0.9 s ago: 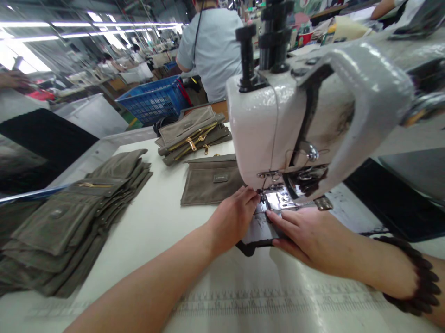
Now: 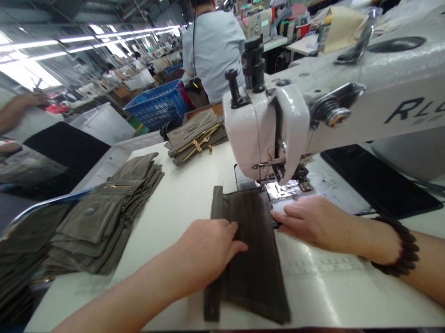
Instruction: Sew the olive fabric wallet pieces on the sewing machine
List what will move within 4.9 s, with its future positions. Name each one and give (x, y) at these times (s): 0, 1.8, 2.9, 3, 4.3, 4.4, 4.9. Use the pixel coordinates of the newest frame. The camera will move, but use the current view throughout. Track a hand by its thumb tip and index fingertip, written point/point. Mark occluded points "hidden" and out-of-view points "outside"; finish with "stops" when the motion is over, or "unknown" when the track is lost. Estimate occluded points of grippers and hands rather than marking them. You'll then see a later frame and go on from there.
olive fabric wallet with gold zipper: (249, 252) (261, 258) (262, 260) (263, 259) (253, 253) stops
left hand: (242, 238)/(234, 230) (268, 246)/(269, 210) (275, 260)/(270, 215) (275, 259)/(269, 214) (281, 331)/(291, 306) (283, 332)/(292, 304) outside/(291, 308)
right hand: (280, 225)/(275, 218) (275, 258)/(267, 244) (279, 264)/(266, 256) (278, 263)/(263, 254) outside/(305, 332) outside/(308, 332) outside

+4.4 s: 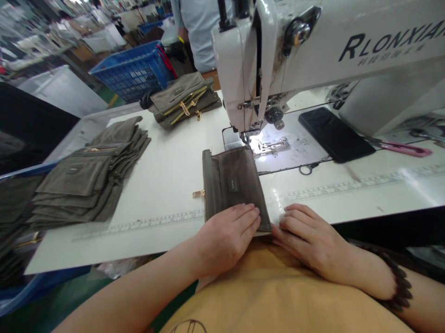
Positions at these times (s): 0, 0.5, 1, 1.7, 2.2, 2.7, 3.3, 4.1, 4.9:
olive fabric wallet with gold zipper: (235, 191) (235, 190) (235, 191) (235, 189) (233, 181) (231, 164) (226, 148) (221, 136) (219, 133)
left hand: (254, 231)/(262, 219) (257, 234)/(262, 222) (257, 238)/(262, 223) (259, 235)/(264, 222) (251, 224)/(260, 212) (247, 197)/(254, 189) (241, 174)/(248, 169) (239, 159)/(242, 153) (238, 152)/(242, 148)
right hand: (283, 239)/(272, 234) (284, 239)/(275, 238) (281, 236)/(267, 227) (282, 236)/(270, 230) (274, 215)/(266, 221) (273, 202)/(262, 200) (256, 182)/(257, 183) (251, 172)/(250, 162) (250, 170)/(249, 161)

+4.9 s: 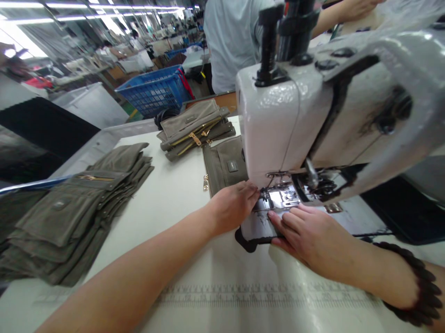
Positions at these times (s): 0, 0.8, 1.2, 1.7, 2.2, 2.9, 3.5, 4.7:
olive fabric wallet with gold zipper: (232, 172) (234, 246) (232, 245) (230, 242) (228, 245) (229, 237) (225, 211) (226, 199)
left hand: (254, 199)/(259, 193) (279, 297)/(272, 243) (286, 269)/(279, 226) (285, 268)/(278, 231) (273, 278)/(277, 250) (282, 274)/(285, 254) (270, 235)/(275, 221) (257, 218)/(267, 210)
right hand: (273, 238)/(270, 215) (289, 240)/(281, 235) (291, 244)/(291, 247) (293, 246)/(293, 251) (305, 271)/(290, 255) (302, 278)/(305, 278) (295, 241)/(291, 242) (307, 233)/(314, 239)

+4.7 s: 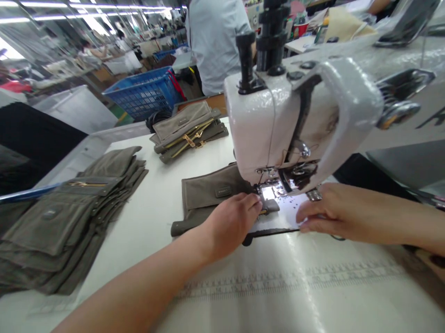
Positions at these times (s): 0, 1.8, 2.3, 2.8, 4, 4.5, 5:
olive fabric wallet with gold zipper: (221, 198) (219, 190) (218, 189) (219, 189) (214, 208) outside (273, 332)
left hand: (252, 213)/(261, 206) (256, 203)/(256, 203) (255, 203)/(256, 203) (256, 205)/(260, 202) (234, 225)/(240, 222) outside outside
right hand: (297, 223)/(304, 229) (278, 200)/(265, 198) unknown

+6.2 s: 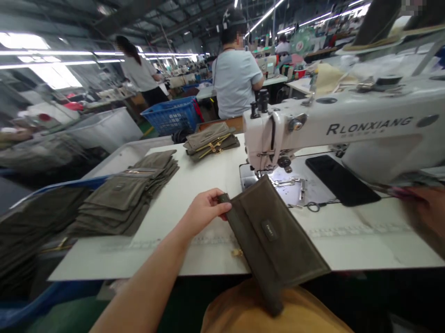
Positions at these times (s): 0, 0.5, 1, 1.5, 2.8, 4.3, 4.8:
olive fabric wallet with gold zipper: (273, 236) (278, 243) (282, 252) (281, 251) (281, 252) (282, 257) (283, 258)
pink thread snips: (359, 219) (315, 242) (252, 226) (249, 227) (246, 229) (253, 223) (253, 222)
left hand: (236, 206)/(227, 204) (237, 229)/(233, 224) (235, 232)/(236, 231) (233, 231)/(235, 231) (234, 231)/(234, 231) (231, 242)/(231, 232) (231, 244)/(229, 234)

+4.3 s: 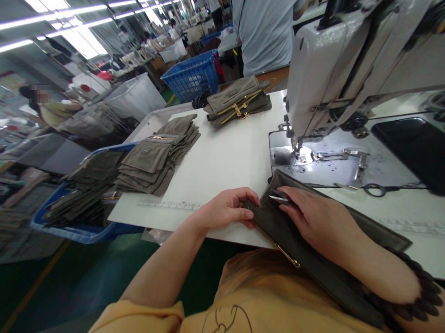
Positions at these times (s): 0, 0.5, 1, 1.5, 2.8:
olive fabric wallet with gold zipper: (323, 244) (324, 245) (324, 246) (324, 246) (359, 257)
pink thread snips: (283, 199) (283, 199) (282, 199) (282, 199) (346, 194)
left hand: (258, 218)/(258, 206) (258, 219)/(255, 208) (258, 222)/(255, 212) (254, 232)/(254, 217) (325, 185)/(316, 181)
right hand: (285, 204)/(279, 193) (285, 204)/(279, 193) (285, 204)/(279, 193) (285, 204)/(279, 193) (324, 181)/(324, 195)

